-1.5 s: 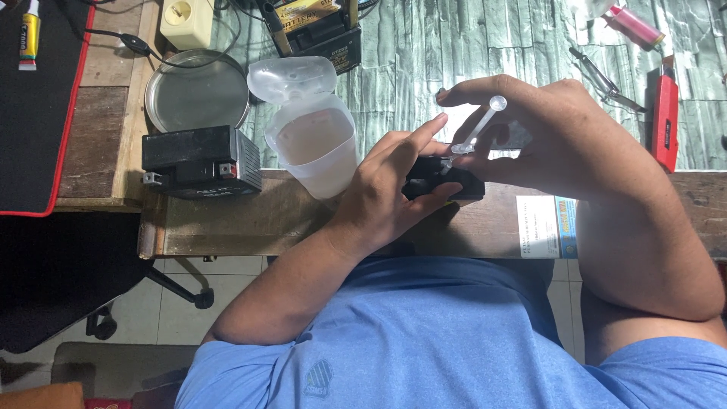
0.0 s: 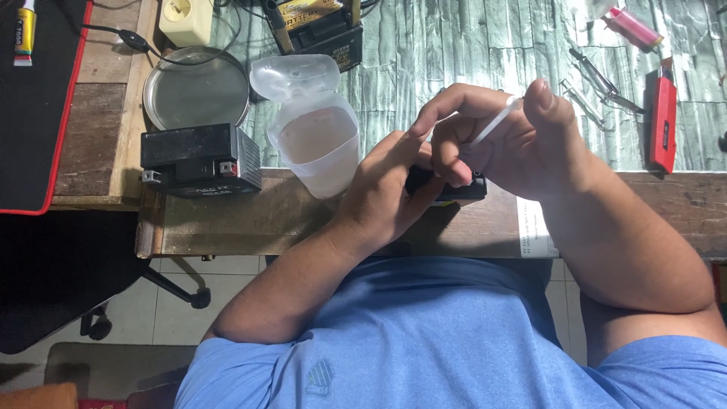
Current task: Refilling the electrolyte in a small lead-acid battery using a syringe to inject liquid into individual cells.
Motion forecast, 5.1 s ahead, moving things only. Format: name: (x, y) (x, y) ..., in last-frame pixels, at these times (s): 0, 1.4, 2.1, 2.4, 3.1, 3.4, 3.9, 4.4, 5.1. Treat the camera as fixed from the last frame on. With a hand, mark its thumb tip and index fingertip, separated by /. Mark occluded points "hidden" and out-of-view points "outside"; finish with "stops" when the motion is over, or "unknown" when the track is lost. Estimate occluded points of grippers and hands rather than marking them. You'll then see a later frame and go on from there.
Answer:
thin clear plastic syringe: (468, 148) (467, 148) (529, 62) (444, 18) (338, 58) (347, 59) (359, 67) (361, 69) (363, 72)
left hand: (439, 178)/(449, 159) (448, 214)/(429, 150) (273, 179)/(231, 135) (318, 172)/(248, 112) (344, 179)/(261, 102) (344, 177)/(262, 103) (342, 178)/(255, 101) stops
right hand: (537, 86)/(422, 136) (529, 84)/(432, 111) outside/(558, 29) outside outside outside (388, 8)/(392, 13) (381, 31)/(415, 11) (382, 48)/(396, 18)

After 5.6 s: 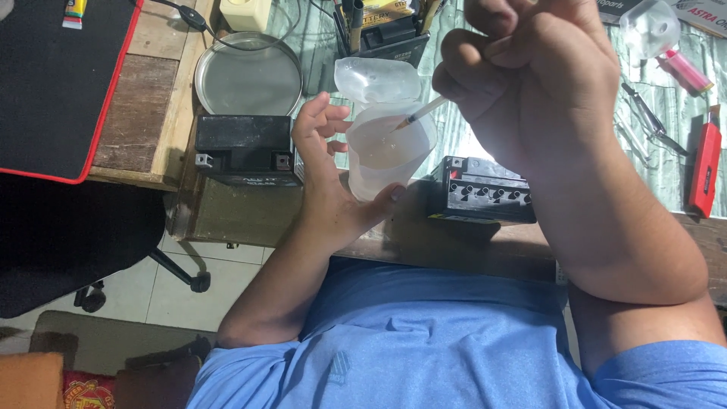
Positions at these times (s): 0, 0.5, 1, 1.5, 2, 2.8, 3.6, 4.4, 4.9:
thin clear plastic syringe: (466, 86) (599, 98) (599, 149) (572, 144) (531, 180) (535, 175) (539, 173) (550, 173) (538, 172)
left hand: (400, 188)/(326, 101) (384, 180)/(321, 104) (396, 197)/(322, 136) (508, 236)/(501, 222) (518, 194)/(509, 188) (515, 192)/(502, 182) (524, 189)/(530, 176) (529, 192)/(529, 170) (517, 193)/(525, 133)
right hand: (497, 56)/(527, 32) (706, 59)/outside (619, 142)/(640, 99) (570, 164)/(573, 123) (542, 169)/(534, 127) (529, 180)/(544, 169) (541, 172)/(564, 155) (575, 160)/(628, 106) (527, 185)/(557, 139)

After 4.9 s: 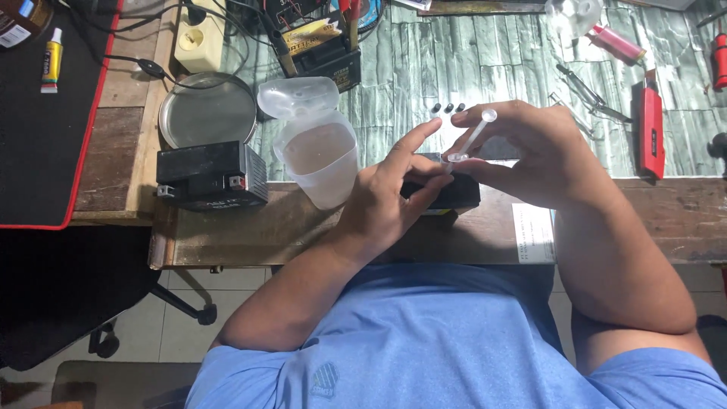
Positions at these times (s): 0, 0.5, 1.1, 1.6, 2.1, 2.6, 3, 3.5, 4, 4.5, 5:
left hand: (447, 179)/(436, 122) (451, 204)/(420, 146) (446, 203)/(430, 153) (443, 188)/(440, 169) (446, 177)/(446, 171) stops
right hand: (455, 170)/(465, 124) (454, 169)/(463, 127) (458, 169)/(464, 127) (456, 171)/(458, 128) (465, 176)/(454, 131) (495, 150)/(481, 118) (488, 161)/(476, 114) (452, 168)/(502, 102) (458, 170)/(500, 114) stops

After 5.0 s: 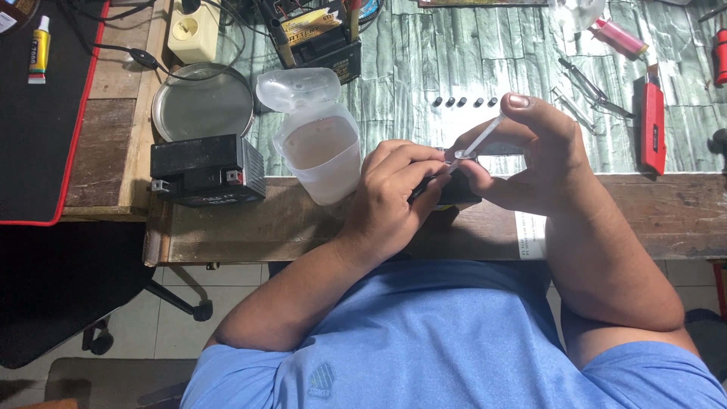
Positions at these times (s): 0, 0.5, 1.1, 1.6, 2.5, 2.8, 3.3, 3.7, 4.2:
thin clear plastic syringe: (463, 156) (465, 155) (486, 139) (547, 51) (358, 72) (355, 74) (355, 75) (361, 81) (355, 86)
left hand: (449, 173)/(446, 166) (443, 213)/(442, 186) (322, 200)/(270, 159) (352, 189)/(274, 141) (356, 183)/(295, 127) stops
right hand: (460, 165)/(508, 107) (462, 168)/(507, 112) (479, 146)/(557, 78) (536, 57)/(539, 47) (351, 78)/(413, 4) (354, 81)/(401, 16) (356, 85)/(382, 32) (355, 92)/(379, 53) (354, 90)/(367, 65)

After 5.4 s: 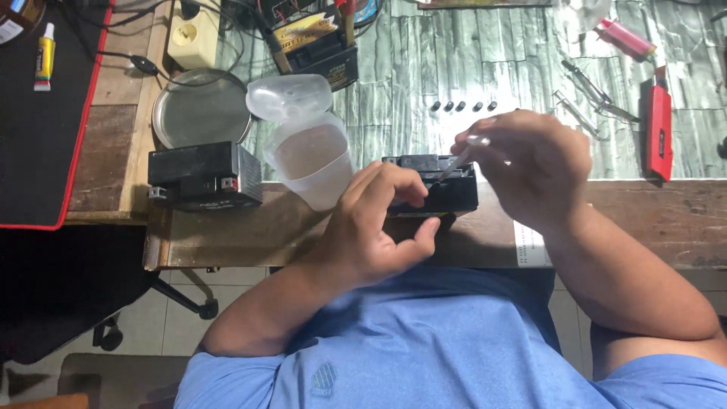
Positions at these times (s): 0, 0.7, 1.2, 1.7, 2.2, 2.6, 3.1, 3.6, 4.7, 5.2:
thin clear plastic syringe: (470, 148) (457, 165) (448, 202) (444, 205) (453, 201) (448, 200) (446, 197) (445, 198) (455, 193) (449, 197)
black lead-acid battery with open cells: (431, 185) (432, 187) (429, 213) (427, 218) (431, 224) (427, 219) stops
left hand: (432, 222)/(419, 200) (443, 219)/(435, 150) (440, 246)/(436, 178) (457, 225)/(459, 195) (441, 213)/(448, 200) (443, 217)/(427, 198) (441, 211)/(433, 194) (442, 210)/(439, 196) (445, 212)/(442, 168) (444, 213)/(431, 166)
right hand: (468, 155)/(482, 129) (449, 173)/(456, 152) (452, 209)/(450, 198) (449, 200)/(447, 198) (453, 214)/(447, 197) (447, 209)/(430, 199) (451, 208)/(433, 196) (447, 216)/(462, 197) (482, 192)/(475, 159) (476, 176)/(429, 196)

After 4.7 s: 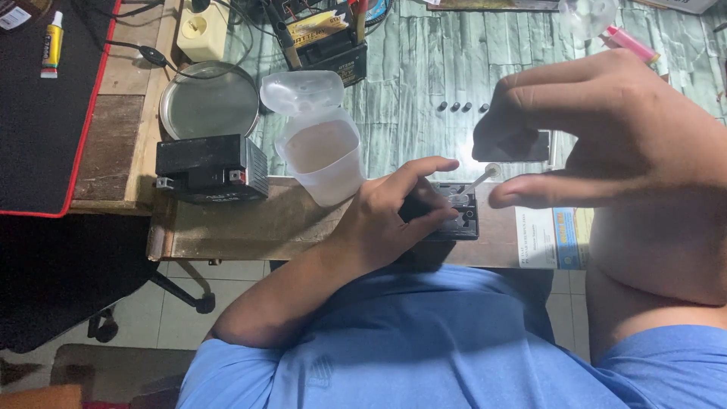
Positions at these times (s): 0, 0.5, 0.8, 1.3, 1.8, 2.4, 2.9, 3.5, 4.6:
left hand: (452, 213)/(451, 169) (451, 214)/(440, 167) (451, 214)/(442, 179) (450, 211)/(441, 195) (454, 218)/(451, 187) (453, 227)/(440, 182) (452, 226)/(438, 183) (454, 226)/(438, 184) (452, 218)/(436, 192)
right hand: (494, 194)/(487, 161) (493, 177)/(439, 196) (490, 170)/(430, 192) (485, 167)/(431, 193) (483, 169)/(425, 196) (486, 166)/(430, 188) (485, 171)/(430, 194) (487, 175)/(433, 198) (493, 176)/(434, 197)

